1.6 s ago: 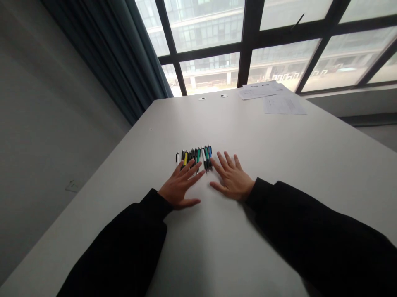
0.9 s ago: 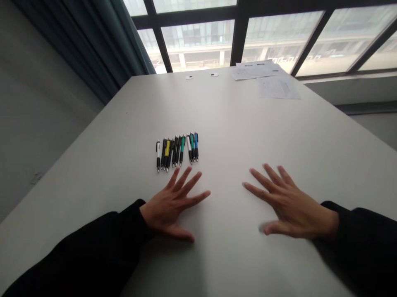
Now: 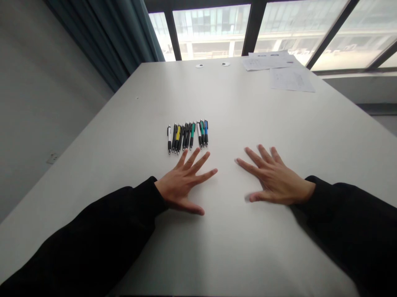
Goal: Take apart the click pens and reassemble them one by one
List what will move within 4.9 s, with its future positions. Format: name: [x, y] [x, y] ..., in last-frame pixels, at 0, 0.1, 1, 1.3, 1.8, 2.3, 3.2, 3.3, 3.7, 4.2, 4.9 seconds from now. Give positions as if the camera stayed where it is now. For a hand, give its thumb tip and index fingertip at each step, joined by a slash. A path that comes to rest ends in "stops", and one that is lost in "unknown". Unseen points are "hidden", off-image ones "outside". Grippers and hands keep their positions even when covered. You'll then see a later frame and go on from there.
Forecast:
blue click pen: [207, 132] [207, 132] [207, 132] [207, 132] [207, 132] [207, 132] [207, 132] [207, 132] [214, 133] [230, 151] [231, 135]

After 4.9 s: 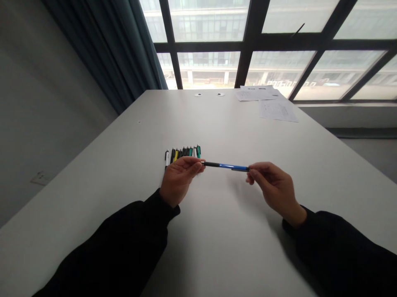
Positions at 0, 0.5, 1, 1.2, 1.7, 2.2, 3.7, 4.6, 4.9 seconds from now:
blue click pen: [226, 166] [229, 161] [229, 162] [228, 163] [229, 166] [230, 170] [208, 181] [220, 186] [221, 188]
left hand: [202, 164]/[199, 161] [196, 163]/[194, 159] [195, 163]/[196, 165] [194, 162]/[197, 167] [195, 162]/[198, 174] [195, 162]/[197, 182] [215, 182]/[215, 177] [221, 190]/[222, 188] [223, 190]/[220, 200]
right hand: [251, 172]/[249, 169] [267, 168]/[266, 159] [265, 166]/[261, 163] [264, 164]/[261, 167] [263, 163]/[260, 176] [265, 163]/[262, 180] [237, 187]/[232, 191] [231, 185]/[228, 181] [230, 185]/[232, 187]

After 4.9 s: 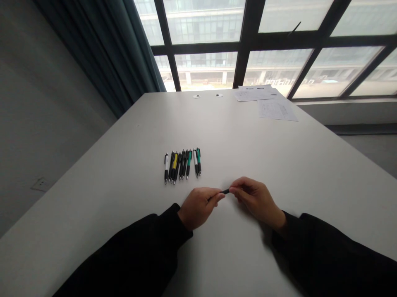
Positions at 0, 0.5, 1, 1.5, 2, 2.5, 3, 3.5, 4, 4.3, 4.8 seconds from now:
blue click pen: [222, 192] [221, 190] [220, 191] [219, 191] [215, 194] stops
silver pen tip cone: [230, 188] [231, 187] [231, 188] [230, 188] [232, 190] [239, 184] [240, 183] hidden hidden hidden hidden
left hand: [224, 194]/[221, 204] [221, 194]/[221, 194] [222, 195]/[221, 194] [221, 195]/[220, 193] [222, 195]/[220, 195] [221, 195]/[220, 194] [222, 197]/[220, 196] stops
right hand: [231, 189]/[233, 191] [230, 192]/[229, 182] [231, 187]/[230, 189] [231, 191]/[231, 190] [230, 192]/[233, 192] [240, 186]/[240, 184] [242, 187]/[238, 185] [244, 186]/[242, 183] [239, 197]/[235, 195] [242, 197]/[241, 195] [244, 194]/[245, 192]

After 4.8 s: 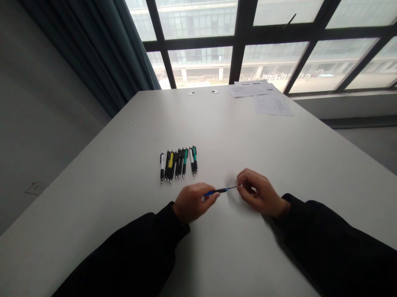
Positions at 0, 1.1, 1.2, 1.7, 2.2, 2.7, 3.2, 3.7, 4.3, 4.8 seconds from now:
blue click pen: [210, 193] [212, 193] [211, 193] [207, 197] [207, 198] [206, 198] [206, 198] [206, 199] [207, 199] [190, 196]
small metal spring: [239, 186] hidden hidden hidden hidden hidden hidden hidden hidden [247, 184]
thin ink refill: [232, 188] [223, 192] [223, 192] [218, 191] [219, 192] [219, 192] [219, 192] [219, 192] [219, 192] [230, 220]
left hand: [218, 195]/[216, 195] [217, 194]/[214, 194] [217, 194]/[219, 194] [212, 194]/[212, 196] [213, 194]/[213, 197] [213, 194]/[213, 197] [213, 194]/[213, 197] [214, 194]/[213, 197] [214, 194]/[214, 197] [226, 217]/[223, 217]
right hand: [239, 190]/[240, 189] [234, 197]/[231, 195] [233, 197]/[231, 195] [251, 187]/[257, 189] [248, 191]/[253, 191] [250, 191]/[249, 185] [250, 190]/[247, 183] [251, 191]/[246, 183] [250, 190]/[246, 182] [237, 224]/[242, 230]

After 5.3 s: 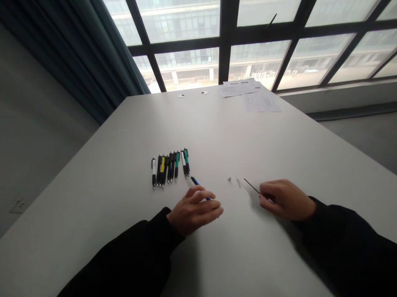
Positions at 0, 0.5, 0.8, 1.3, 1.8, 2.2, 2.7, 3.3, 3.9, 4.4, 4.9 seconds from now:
blue click pen: [201, 189] [216, 195] [217, 194] [220, 197] [216, 197] [211, 201] [210, 217] [206, 216] [205, 216] [206, 217] [206, 213]
thin ink refill: [256, 190] [256, 191] [255, 192] [256, 194] [257, 194] [252, 201] [238, 186] [226, 168] hidden hidden [213, 186]
left hand: [217, 210]/[223, 212] [220, 218]/[229, 219] [221, 220]/[230, 215] [214, 204]/[217, 203] [212, 202]/[220, 203] [212, 199]/[216, 197] [212, 210]/[215, 210] [207, 211]/[210, 207] [207, 211]/[212, 209] [210, 213]/[212, 208] [207, 207]/[213, 206]
right hand: [261, 199]/[272, 203] [258, 200]/[269, 206] [258, 201]/[271, 205] [260, 175]/[276, 185] [261, 197]/[255, 200] [260, 196]/[259, 203] [236, 184]/[231, 169] [224, 170]/[223, 168] [213, 192]/[216, 193] [214, 193]/[219, 197] [244, 188]/[242, 178]

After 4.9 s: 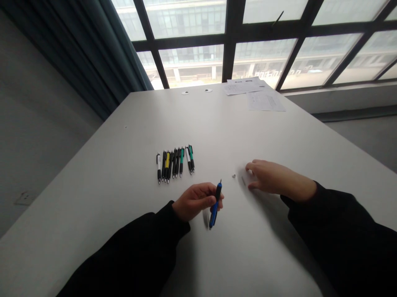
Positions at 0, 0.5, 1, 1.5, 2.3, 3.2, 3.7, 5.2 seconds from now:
blue click pen: [215, 205] [216, 206] [216, 206] [216, 208] [217, 209] [216, 212] [214, 215] [213, 221]
silver pen tip cone: [234, 176] [234, 176] [234, 176] hidden hidden [230, 181] [228, 188] hidden
small metal spring: [243, 180] [244, 179] [237, 179] [227, 178] [224, 186] hidden hidden hidden
left hand: [216, 200]/[221, 199] [217, 201]/[221, 200] [216, 201]/[222, 200] [217, 202]/[223, 201] [218, 204]/[224, 204] [220, 209]/[223, 205] [221, 210]/[220, 206] [224, 213]/[222, 210]
right hand: [250, 184]/[248, 174] [246, 183]/[244, 179] [253, 181]/[245, 178] [235, 179]/[231, 179] [229, 186]/[221, 185] [232, 183]/[228, 182] [233, 190]/[225, 187] [226, 196]/[237, 200]

